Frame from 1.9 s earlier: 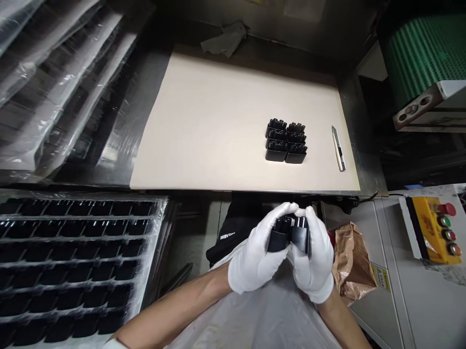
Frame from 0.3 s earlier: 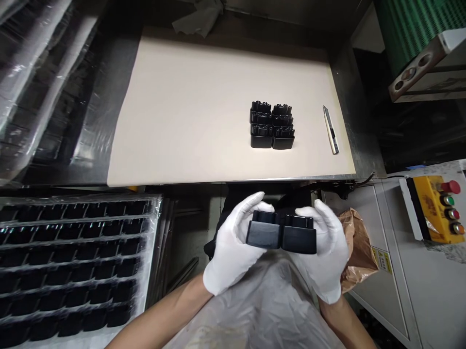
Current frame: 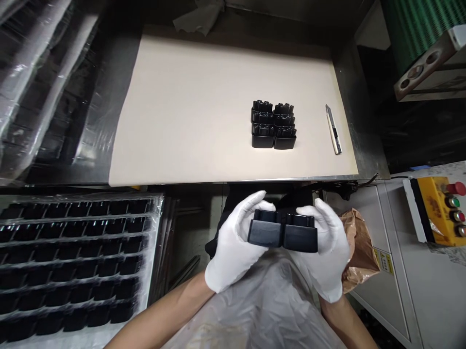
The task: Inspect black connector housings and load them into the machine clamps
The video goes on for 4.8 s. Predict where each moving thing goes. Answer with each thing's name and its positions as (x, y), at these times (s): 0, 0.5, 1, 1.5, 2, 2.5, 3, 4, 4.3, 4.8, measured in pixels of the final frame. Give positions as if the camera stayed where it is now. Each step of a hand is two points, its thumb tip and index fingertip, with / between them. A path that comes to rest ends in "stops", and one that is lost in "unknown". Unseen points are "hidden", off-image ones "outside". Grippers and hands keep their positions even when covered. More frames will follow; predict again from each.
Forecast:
black connector housing: (266, 230) (266, 228) (266, 232) (266, 230) (265, 225) (270, 224) (262, 228) (251, 229) (214, 187) (250, 64)
black connector housing: (301, 235) (300, 234) (300, 237) (300, 235) (298, 228) (295, 227) (278, 230) (306, 219) (313, 196) (301, 85)
left hand: (279, 237)/(264, 194) (280, 235)/(264, 192) (280, 236)/(263, 193) (279, 239)/(263, 193) (275, 238)/(264, 192) (277, 226)/(265, 192) (257, 222)/(262, 193) (253, 241)/(261, 207) (206, 178)/(226, 163) (258, 70)/(257, 48)
right hand: (291, 233)/(317, 201) (292, 232)/(319, 199) (292, 235)/(321, 202) (290, 235)/(317, 201) (290, 230)/(307, 199) (291, 227)/(310, 196) (290, 237)/(278, 202) (305, 221)/(305, 199) (334, 193)/(311, 184) (297, 87)/(301, 72)

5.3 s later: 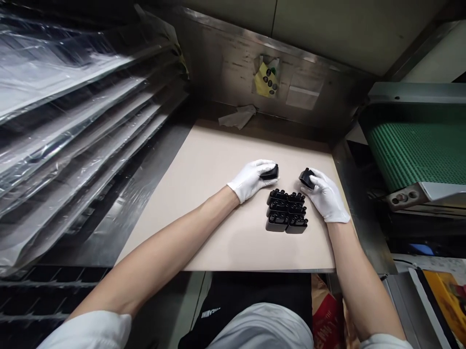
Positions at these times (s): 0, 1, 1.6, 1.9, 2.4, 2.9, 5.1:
black connector housing: (269, 174) (266, 183) (257, 181) (257, 180) (271, 178) (277, 187) hidden
black connector housing: (308, 178) (305, 182) (305, 183) (302, 181) (296, 184) (293, 190) hidden
left hand: (276, 167)/(274, 164) (271, 169)/(276, 172) (270, 170)/(276, 171) (271, 172)/(275, 172) (280, 178)/(282, 164) (286, 179)/(288, 173) unknown
right hand: (307, 177)/(308, 171) (294, 178)/(299, 175) (303, 167)/(308, 175) (301, 169)/(308, 175) (297, 179)/(297, 174) (295, 184)/(292, 179) unknown

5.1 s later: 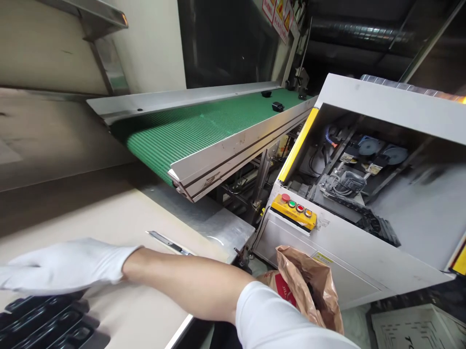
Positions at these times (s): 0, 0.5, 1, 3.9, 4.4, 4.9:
black connector housing: hidden hidden (370, 146) (283, 256) hidden hidden
black connector housing: hidden hidden (386, 159) hidden outside hidden

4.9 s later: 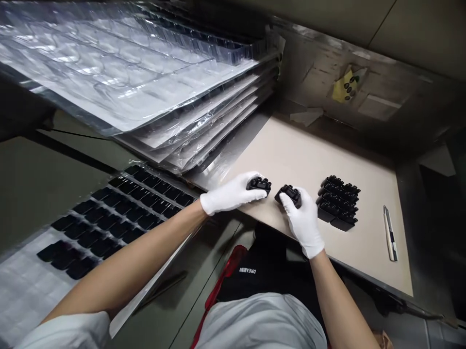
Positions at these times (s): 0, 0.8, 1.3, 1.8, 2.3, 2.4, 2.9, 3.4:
black connector housing: (327, 211) (324, 211) (315, 223) outside hidden hidden hidden hidden
black connector housing: (344, 221) (340, 220) (352, 244) outside hidden hidden hidden hidden
black connector housing: (259, 186) (256, 176) (256, 176) hidden hidden hidden hidden hidden
black connector housing: (289, 197) (278, 183) (278, 183) (278, 183) hidden hidden hidden hidden
left hand: (270, 194)/(266, 191) (324, 221)/(330, 204) (337, 238)/(331, 221) outside unknown
right hand: (281, 193)/(285, 193) (344, 233)/(349, 215) (364, 256)/(370, 241) outside unknown

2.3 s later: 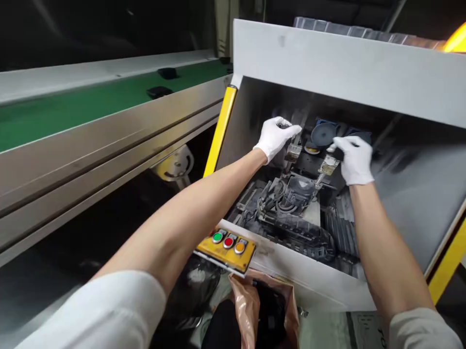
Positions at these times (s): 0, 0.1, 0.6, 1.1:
black connector housing: (286, 127) (293, 136) (298, 139) (297, 145)
black connector housing: (326, 175) (337, 150) (337, 151) (332, 154)
left hand: (300, 129)/(293, 132) (307, 134)/(301, 136) (311, 143)/(305, 143) (307, 135)/(305, 144)

